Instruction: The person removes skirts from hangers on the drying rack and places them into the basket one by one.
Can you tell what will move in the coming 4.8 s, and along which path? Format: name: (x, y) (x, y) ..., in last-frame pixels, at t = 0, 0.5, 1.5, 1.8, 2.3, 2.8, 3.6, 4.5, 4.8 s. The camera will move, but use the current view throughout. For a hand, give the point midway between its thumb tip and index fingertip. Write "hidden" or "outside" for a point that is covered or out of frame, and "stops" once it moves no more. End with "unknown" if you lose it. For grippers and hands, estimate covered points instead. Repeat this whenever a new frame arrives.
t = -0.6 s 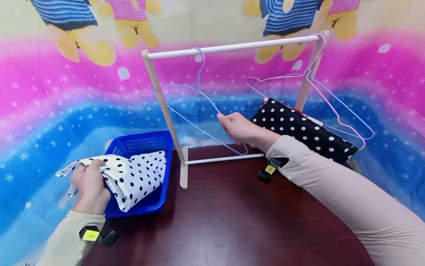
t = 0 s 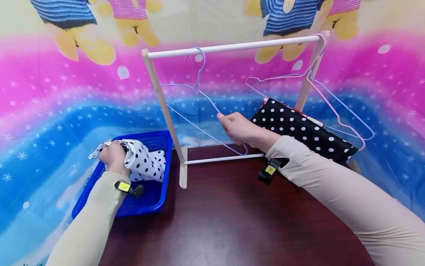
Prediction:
white skirt with black polka dots: (137, 159) (142, 153) (147, 148) (149, 148) (146, 149) (145, 151) (143, 157) (141, 161) (141, 165)
light blue wire hanger: (202, 109) (202, 109) (195, 110) (195, 110) (194, 110) (195, 110) (194, 109) (190, 110) (186, 111)
left hand: (117, 146) (123, 139) (143, 126) (153, 138) (137, 158) (127, 164) (133, 163) (155, 176) (155, 179)
right hand: (226, 123) (225, 123) (220, 124) (220, 124) (218, 125) (219, 124) (219, 124) (213, 124) (206, 126)

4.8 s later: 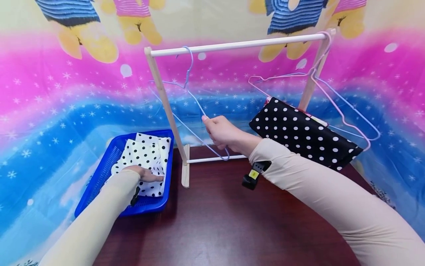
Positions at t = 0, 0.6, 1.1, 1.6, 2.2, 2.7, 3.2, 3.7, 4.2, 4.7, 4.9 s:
light blue wire hanger: (189, 110) (182, 109) (178, 111) (177, 111) (178, 111) stops
left hand: (158, 178) (156, 178) (157, 179) (158, 174) (153, 156) (162, 153) (171, 152) (178, 154) (186, 160) (194, 166) (196, 168)
right hand: (209, 125) (197, 127) (193, 128) (188, 133) (189, 133) (190, 130) (200, 126) (207, 128) (218, 133) (229, 139) (233, 142)

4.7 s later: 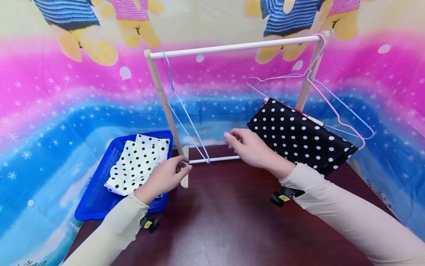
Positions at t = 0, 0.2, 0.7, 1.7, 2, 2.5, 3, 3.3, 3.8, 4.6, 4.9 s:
left hand: (193, 166) (195, 168) (201, 172) (215, 174) (220, 174) (227, 172) (234, 172) (240, 171) (248, 173) (257, 177) (261, 176)
right hand: (227, 139) (231, 142) (236, 145) (250, 149) (256, 146) (269, 140) (289, 124) (303, 117) (327, 106) (330, 106) (329, 110)

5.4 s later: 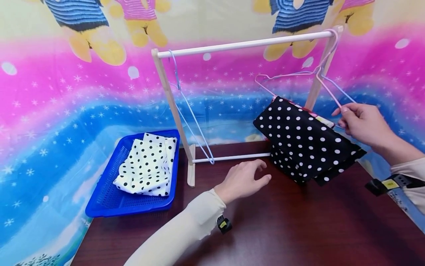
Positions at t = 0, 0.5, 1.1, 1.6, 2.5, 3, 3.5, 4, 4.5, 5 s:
pink wire hanger: (316, 92) (312, 93) (306, 93) (299, 94) (287, 94) (279, 94) (269, 95) (260, 96) (253, 96) (247, 97)
black skirt with white polka dots: (305, 140) (301, 142) (294, 141) (289, 140) (276, 140) (269, 140) (261, 140) (253, 141) (246, 141) (243, 141)
left hand: (271, 172) (272, 169) (269, 168) (266, 166) (260, 162) (258, 163) (255, 161) (248, 155) (237, 152) (229, 152)
right hand: (341, 113) (341, 114) (334, 116) (326, 116) (313, 117) (305, 118) (295, 119) (285, 121) (276, 122) (269, 123)

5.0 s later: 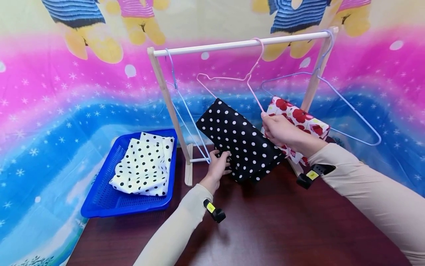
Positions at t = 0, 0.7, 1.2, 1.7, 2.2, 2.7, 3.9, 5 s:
black skirt with white polka dots: (240, 140) (238, 140) (235, 141) (234, 141) (234, 142) (234, 143) (233, 147) (231, 149)
left hand: (226, 151) (228, 150) (226, 147) (224, 146) (224, 147) (224, 148) (223, 156) (220, 159)

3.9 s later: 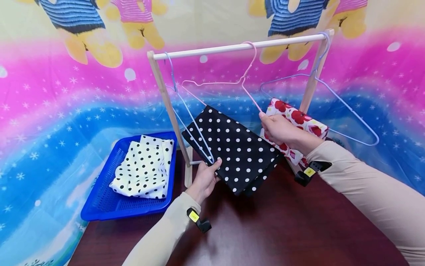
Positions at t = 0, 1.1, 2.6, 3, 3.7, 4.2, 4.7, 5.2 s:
black skirt with white polka dots: (232, 149) (230, 151) (231, 156) (230, 157) (230, 158) (230, 160) (232, 162) (233, 165)
left hand: (222, 158) (219, 162) (217, 169) (213, 169) (212, 172) (210, 173) (212, 178) (214, 182)

